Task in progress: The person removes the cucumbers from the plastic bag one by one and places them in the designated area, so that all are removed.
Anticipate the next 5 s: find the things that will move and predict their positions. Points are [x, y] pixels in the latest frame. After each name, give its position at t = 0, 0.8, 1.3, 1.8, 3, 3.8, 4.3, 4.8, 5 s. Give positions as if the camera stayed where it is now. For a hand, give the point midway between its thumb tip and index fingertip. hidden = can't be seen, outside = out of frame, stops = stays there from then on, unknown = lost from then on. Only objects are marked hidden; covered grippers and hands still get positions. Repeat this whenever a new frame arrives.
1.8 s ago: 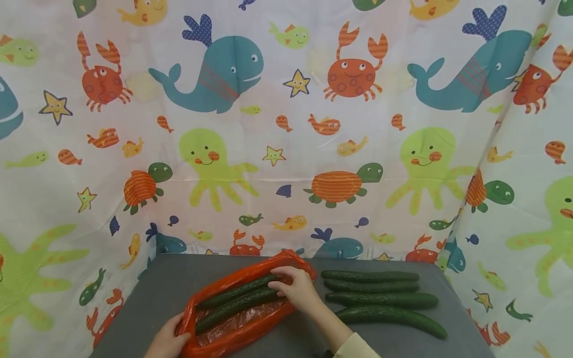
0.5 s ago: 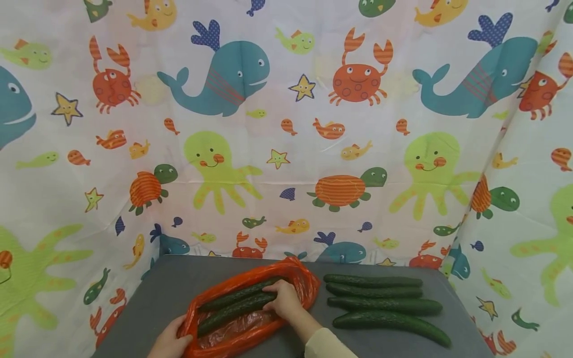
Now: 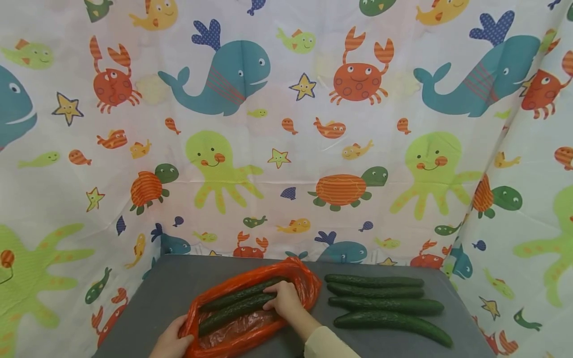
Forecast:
long green cucumber: [245, 306] [244, 304] [244, 298] [238, 298] [230, 299] stops
right hand: [265, 297] [268, 291] [269, 290] [264, 290] [257, 287] stops

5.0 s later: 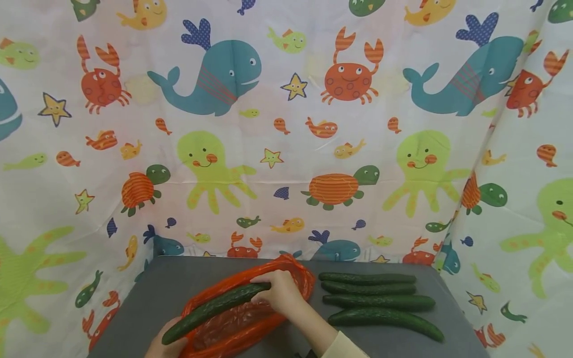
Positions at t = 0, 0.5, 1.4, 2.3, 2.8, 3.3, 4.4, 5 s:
long green cucumber: [220, 301] [224, 303] [239, 303] [251, 304] [259, 304] [267, 304] [284, 307] [296, 309]
right hand: [252, 289] [257, 292] [269, 293] [279, 295] [287, 296] [294, 298] [309, 301] [318, 304]

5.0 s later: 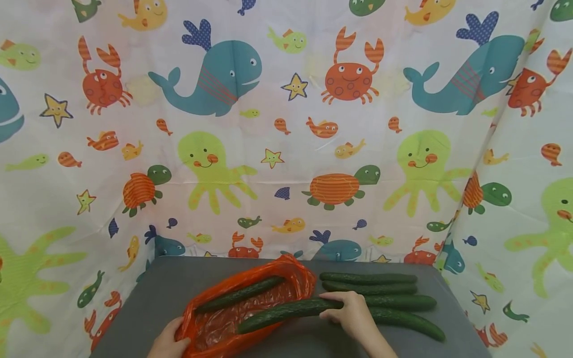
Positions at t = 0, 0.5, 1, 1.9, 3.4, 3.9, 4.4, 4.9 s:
long green cucumber: [297, 308] [305, 309] [312, 311] [326, 315] [346, 323] [356, 324] [368, 326] [378, 328]
right hand: [320, 303] [327, 305] [334, 307] [346, 312] [365, 322] [373, 323] [385, 326] [396, 330]

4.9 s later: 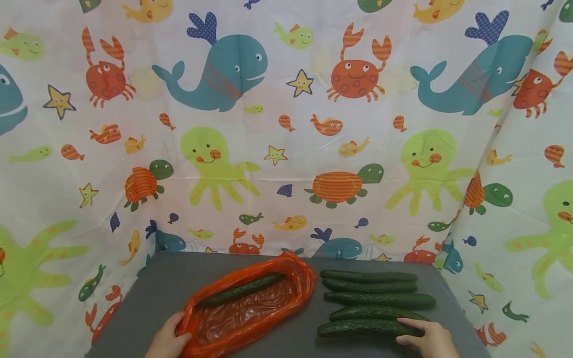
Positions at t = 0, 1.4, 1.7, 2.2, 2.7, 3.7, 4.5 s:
right hand: [396, 327] [404, 330] [403, 330] [402, 331] [403, 331] [394, 310] [373, 290]

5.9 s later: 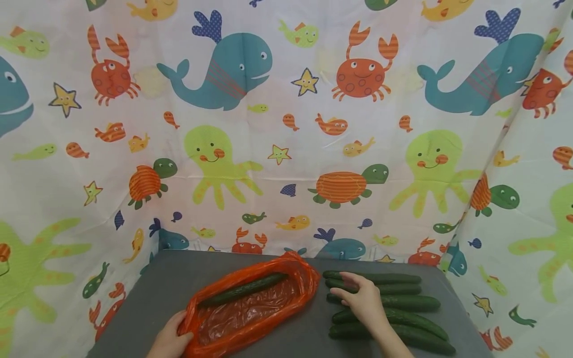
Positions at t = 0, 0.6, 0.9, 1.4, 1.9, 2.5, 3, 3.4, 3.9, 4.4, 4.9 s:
right hand: [336, 279] [318, 277] [313, 276] [298, 276] [289, 281] [276, 281] [265, 281] [259, 283] [254, 283] stops

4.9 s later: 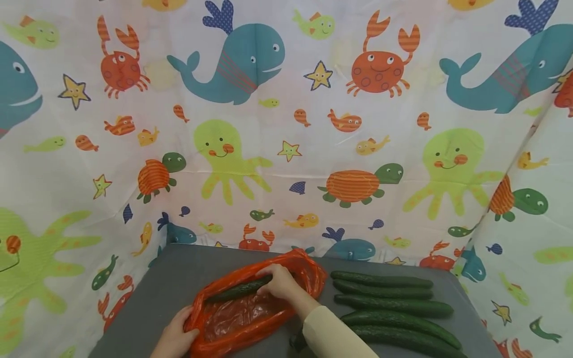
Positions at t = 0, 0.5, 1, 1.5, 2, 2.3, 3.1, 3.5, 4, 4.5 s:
long green cucumber: [250, 287] [250, 286] [250, 287] [249, 290] [249, 293] [249, 297] [248, 300] [248, 300] [245, 298] [242, 296]
right hand: [260, 281] [258, 284] [260, 283] [261, 284] [263, 287] [264, 290] [263, 294] [263, 294] [260, 293] [258, 290]

